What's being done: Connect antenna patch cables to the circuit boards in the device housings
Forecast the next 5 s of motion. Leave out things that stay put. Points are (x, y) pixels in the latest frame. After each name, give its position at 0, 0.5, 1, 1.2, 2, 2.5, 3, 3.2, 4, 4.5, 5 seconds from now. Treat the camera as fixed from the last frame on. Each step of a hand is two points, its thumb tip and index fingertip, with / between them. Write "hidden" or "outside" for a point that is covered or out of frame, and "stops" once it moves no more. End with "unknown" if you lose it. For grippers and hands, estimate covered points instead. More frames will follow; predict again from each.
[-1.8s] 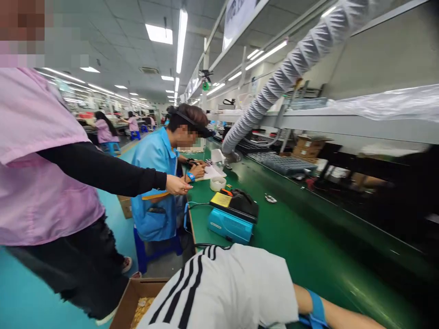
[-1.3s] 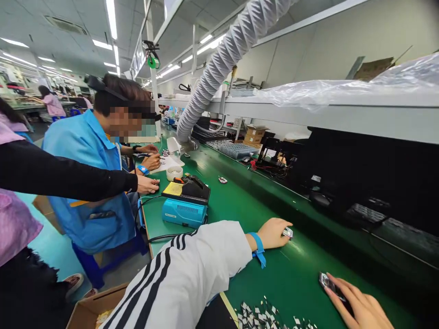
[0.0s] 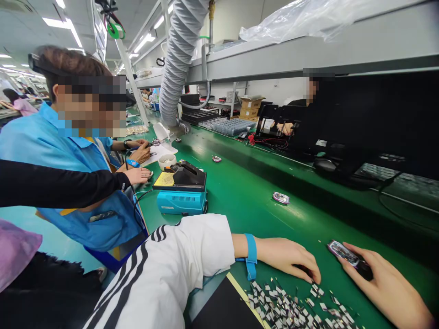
purple device housing: (343, 253) (345, 253) (323, 260) (329, 260) (325, 258) (328, 261) stops
black pressing tool: (363, 269) (368, 272) (349, 274) (352, 275) (354, 270) (349, 277) (349, 276) (350, 277) hidden hidden hidden
left hand: (314, 286)/(317, 286) (312, 270)/(321, 265) (316, 256)/(317, 254) (315, 264)/(322, 270) (326, 247)/(331, 252) (325, 261)/(331, 266) (327, 264)/(331, 265) (326, 263)/(330, 265) (328, 264)/(332, 268) (329, 265)/(333, 267) (326, 263)/(330, 267)
right hand: (340, 258)/(341, 246) (341, 260)/(343, 248) (325, 278)/(323, 253) (326, 276)/(323, 253) (333, 268)/(329, 251) (329, 273)/(323, 249) (329, 271)/(324, 249) (329, 271)/(324, 249) (329, 272)/(323, 251) (330, 273)/(323, 250) (350, 266)/(337, 246)

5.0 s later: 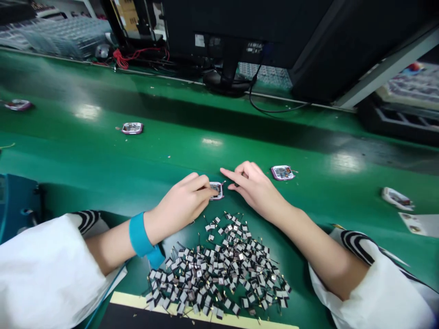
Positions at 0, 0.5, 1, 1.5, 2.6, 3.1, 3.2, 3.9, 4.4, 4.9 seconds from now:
black pressing tool: hidden (226, 187) (229, 190) (227, 190) (236, 182) stops
left hand: (213, 196)/(218, 195) (212, 196)/(217, 196) (213, 194)/(211, 200) (212, 195)/(211, 200) (214, 195)/(217, 195) (214, 196)/(217, 195) (214, 198)/(219, 195) (216, 200)/(223, 198) stops
right hand: (231, 184)/(220, 171) (231, 190)/(228, 187) (225, 193)/(224, 194) (224, 192)/(231, 201) (233, 181)/(243, 186) (236, 180)/(244, 185) (236, 181)/(242, 184) (232, 179)/(239, 184) (229, 178)/(242, 186) (233, 179)/(242, 187)

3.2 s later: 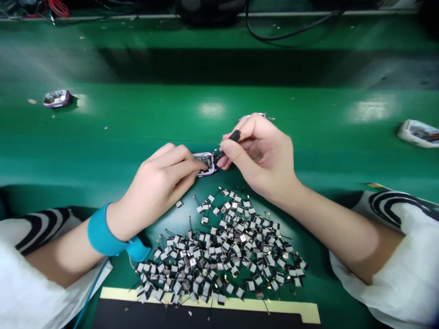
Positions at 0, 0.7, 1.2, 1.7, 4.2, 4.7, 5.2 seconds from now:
purple device housing: (204, 164) (207, 167) (207, 167) (207, 168) hidden (201, 174) hidden

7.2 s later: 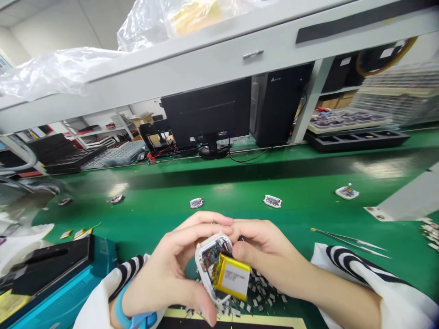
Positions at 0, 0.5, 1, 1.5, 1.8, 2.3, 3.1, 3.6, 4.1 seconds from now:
white housing with yellow battery: (218, 269) (234, 245) (240, 231) (246, 263) (241, 266) (244, 258) (243, 225) (265, 194) hidden
black pressing tool: (252, 229) (262, 214) (270, 200) (291, 228) (291, 230) (292, 235) (276, 205) (300, 173) hidden
left hand: outside/(230, 234) (247, 294)/(242, 220) (262, 261)/(244, 210) (240, 286)/(251, 231) (226, 292)/(250, 235) (256, 323)/(251, 229) (234, 216)/(253, 208) (263, 191)/(276, 176) unknown
right hand: (228, 246)/(230, 262) (233, 222)/(235, 237) (242, 216)/(249, 214) (257, 243)/(260, 246) (264, 254)/(257, 253) (257, 240)/(261, 246) (256, 214)/(260, 220) (272, 186)/(278, 184) unknown

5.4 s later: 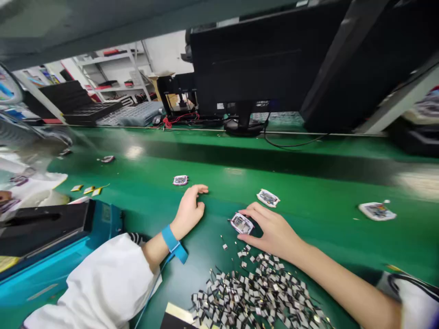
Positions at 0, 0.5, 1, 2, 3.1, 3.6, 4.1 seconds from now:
purple device housing: (241, 223) (241, 222) (248, 225) (249, 221) (250, 227) (250, 224) (246, 220)
purple device housing: (180, 180) (186, 181) (232, 208) hidden (227, 207) stops
black pressing tool: (255, 228) (256, 228) (267, 227) hidden hidden hidden hidden
left hand: (197, 205)/(207, 189) (188, 186)/(180, 171) (230, 218)/(231, 193) (245, 229)/(254, 205) (244, 237)/(252, 205) (251, 238)/(246, 201) (249, 235)/(243, 200)
right hand: (240, 233)/(238, 216) (244, 229)/(236, 214) (253, 237)/(247, 214) (260, 224)/(257, 224) (256, 221)/(252, 220) (250, 215)/(250, 216) (252, 221)/(247, 215)

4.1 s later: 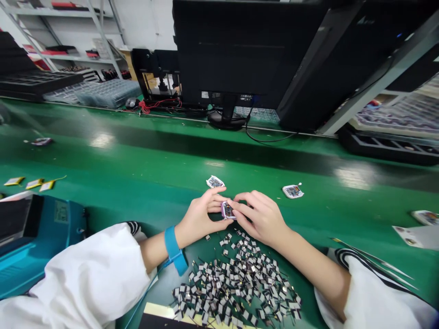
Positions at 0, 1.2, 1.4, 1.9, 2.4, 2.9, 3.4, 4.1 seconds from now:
purple device housing: (230, 210) (222, 212) (201, 182) (172, 175) stops
purple device housing: (210, 199) (210, 199) (210, 199) (210, 199) (210, 199) (213, 203) (217, 214) (215, 212)
white device housing: (215, 183) (215, 183) (216, 181) (217, 179) (269, 223) (269, 218) (269, 213) (269, 213)
black pressing tool: hidden hidden hidden hidden hidden (227, 206) (229, 210) (231, 216)
left hand: (233, 224)/(227, 191) (226, 228)/(221, 197) (201, 191)/(190, 171) (208, 238)/(210, 232) (202, 234)/(209, 226) (202, 208)/(207, 206) (215, 214)/(220, 214) (215, 218)/(220, 215)
right hand: (235, 211)/(230, 206) (222, 210)/(220, 209) (219, 176)/(213, 171) (219, 182)/(222, 177) (270, 225)/(284, 224) (217, 214)/(209, 198) (228, 206)/(215, 207) (221, 219)/(214, 205)

